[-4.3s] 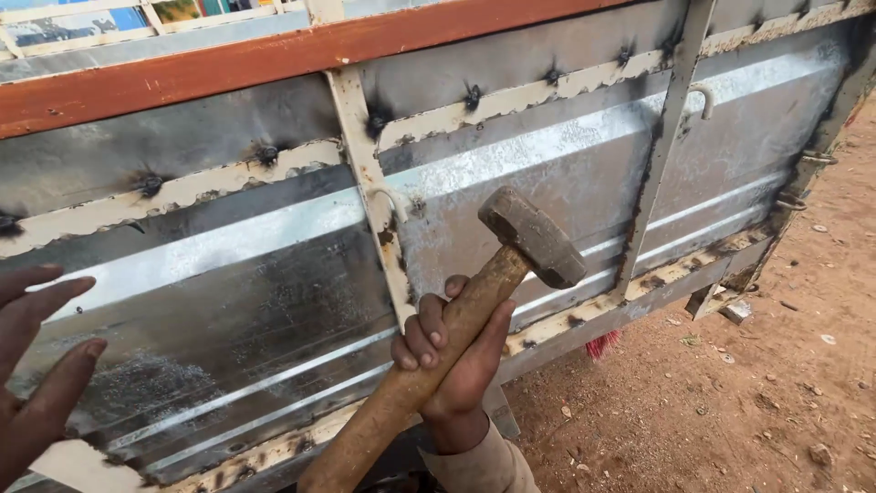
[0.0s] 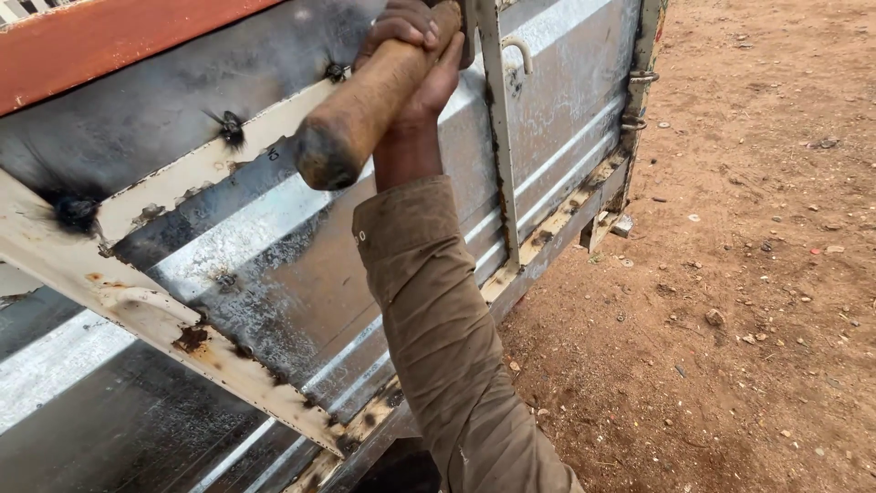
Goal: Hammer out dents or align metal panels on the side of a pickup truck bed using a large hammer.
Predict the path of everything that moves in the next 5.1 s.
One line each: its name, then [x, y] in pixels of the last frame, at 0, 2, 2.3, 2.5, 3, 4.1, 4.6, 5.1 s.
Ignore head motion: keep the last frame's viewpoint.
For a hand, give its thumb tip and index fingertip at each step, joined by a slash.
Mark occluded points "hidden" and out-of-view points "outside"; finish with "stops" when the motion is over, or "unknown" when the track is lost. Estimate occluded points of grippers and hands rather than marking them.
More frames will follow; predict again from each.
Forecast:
wooden-handled sledge hammer: [400, 71] [364, 116] [319, 214] [246, 243] [201, 246] [346, 276] [419, 209] [355, 77]
right hand: [476, 40]/[433, 34] [460, 81]/[403, 78] [400, 133]/[340, 143] [315, 156]/[249, 174] [272, 153]/[207, 178] [334, 307]/[362, 273] [441, 212]/[422, 152] [468, 118]/[458, 54]

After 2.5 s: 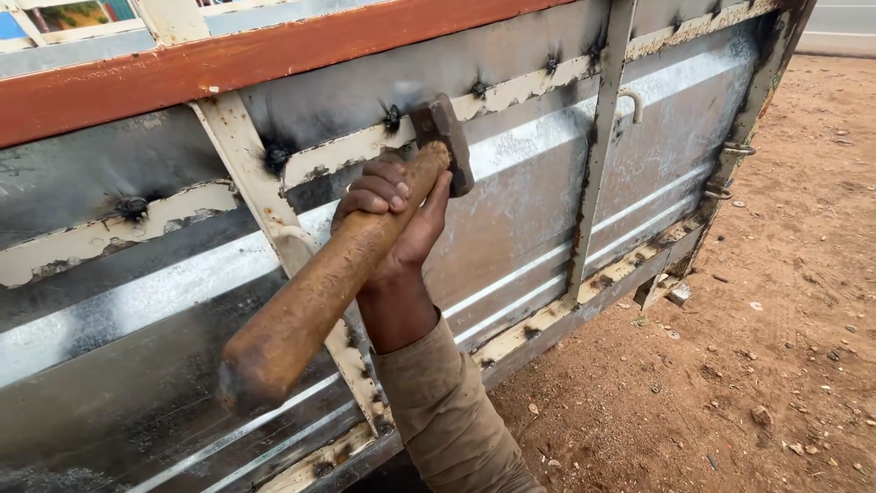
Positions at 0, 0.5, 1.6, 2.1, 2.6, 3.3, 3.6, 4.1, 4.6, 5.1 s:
wooden-handled sledge hammer: [383, 222] [357, 214] [457, 266] [534, 223] [506, 111] [476, 137] [445, 126] [520, 136] [600, 76] [627, 44]
right hand: [453, 166]/[405, 168] [432, 155]/[386, 163] [445, 289]/[468, 269] [553, 229]/[551, 177] [584, 161]/[590, 109] [540, 170]/[551, 114] [525, 172]/[531, 115] [582, 145]/[596, 83] unknown

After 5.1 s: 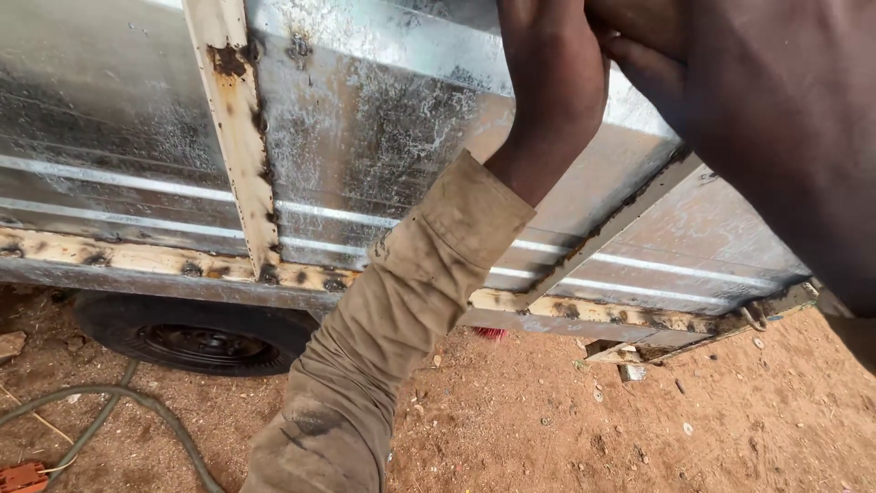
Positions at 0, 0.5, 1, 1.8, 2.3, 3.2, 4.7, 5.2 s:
wooden-handled sledge hammer: [616, 11] [544, 60] outside [569, 44] outside outside [671, 51] [746, 44]
left hand: outside/[575, 2] outside/[589, 14] outside/[592, 1] [579, 4]/[607, 6] outside/[683, 14] outside [678, 22]/[694, 25] [680, 31]/[692, 35]
right hand: [608, 79]/outside [619, 108]/[678, 34] [610, 83]/outside [634, 100]/[681, 19] [677, 97]/[737, 24] [677, 103]/[717, 13] [718, 117]/[761, 40] [731, 123]/[788, 52]

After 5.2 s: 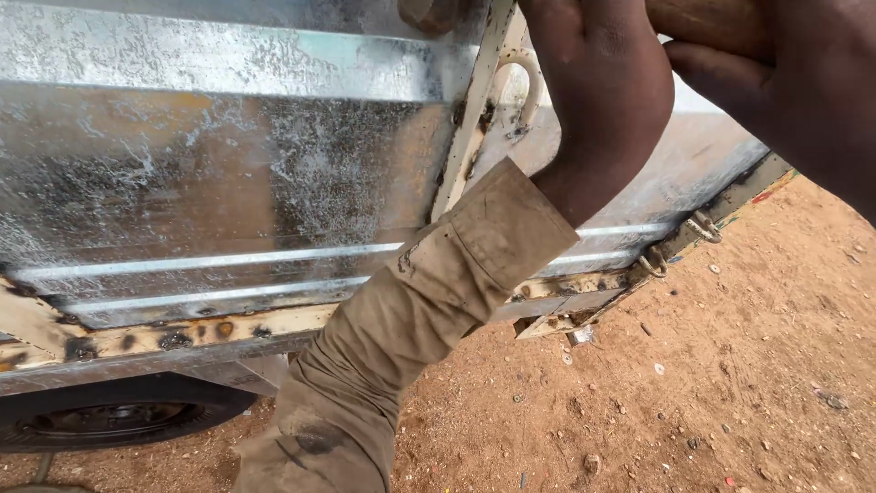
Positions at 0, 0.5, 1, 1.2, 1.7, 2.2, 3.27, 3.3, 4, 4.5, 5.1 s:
wooden-handled sledge hammer: [657, 14] [581, 51] [630, 15] [597, 68] [662, 50] [688, 21] outside [864, 47] outside [857, 98] outside
left hand: [583, 11]/[598, 9] outside/[613, 1] outside/[602, 25] [603, 35]/[639, 63] [665, 36]/[695, 58] [696, 7]/[703, 24] unknown
right hand: [654, 102]/[702, 19] [658, 109]/[712, 4] [640, 124]/[690, 34] [653, 145]/[711, 58] [706, 164]/[771, 62] [731, 152]/[816, 50] outside outside outside outside outside

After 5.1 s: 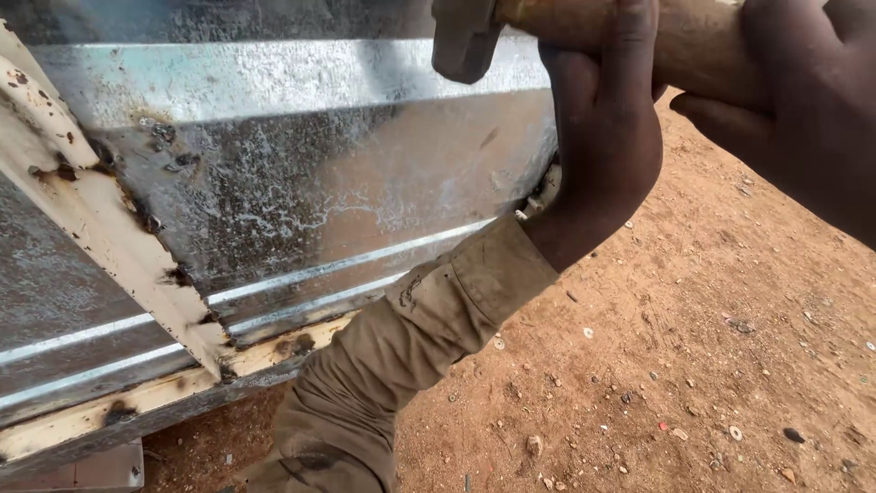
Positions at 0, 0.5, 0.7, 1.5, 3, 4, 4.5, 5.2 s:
wooden-handled sledge hammer: [643, 30] [697, 20] [681, 33] [704, 48] [781, 27] [814, 27] [791, 48] [732, 18]
left hand: [646, 4]/outside [653, 0]/outside [662, 23]/outside unknown
right hand: [680, 89]/[712, 18] [699, 96]/[718, 14] [700, 101]/[727, 21] [721, 145]/[767, 67] [771, 113]/[835, 53] [849, 155]/outside [852, 148]/outside [787, 87]/[845, 14]

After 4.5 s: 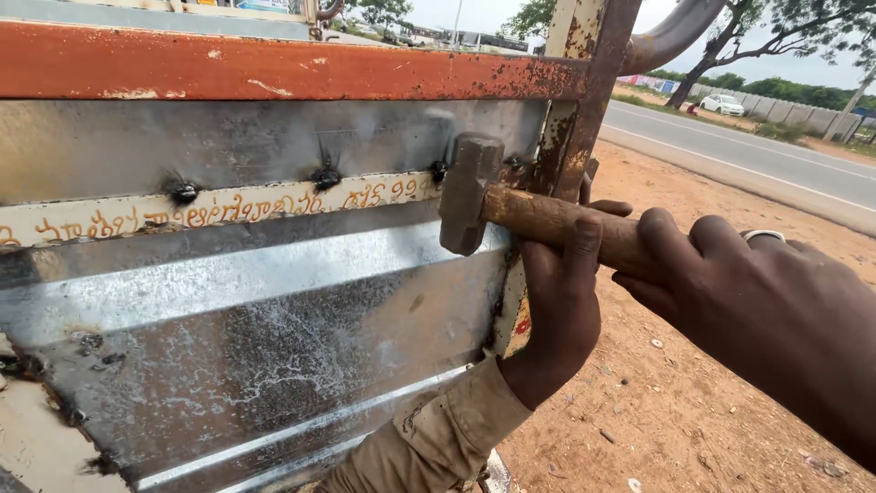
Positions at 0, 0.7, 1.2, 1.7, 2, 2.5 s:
wooden-handled sledge hammer: [575, 226] [552, 201] [524, 177] [518, 182] [519, 175] [512, 227]
left hand: [586, 218]/[586, 202] [537, 215]/[554, 217] [540, 192]/[563, 200] [547, 194]/[544, 184] [530, 188]/[546, 195] [528, 207]/[543, 207]
right hand: [643, 288]/[681, 229] [617, 238]/[630, 191] [581, 221]/[588, 171] [578, 229]/[585, 181] [585, 252]/[581, 199] [585, 249]/[591, 202]

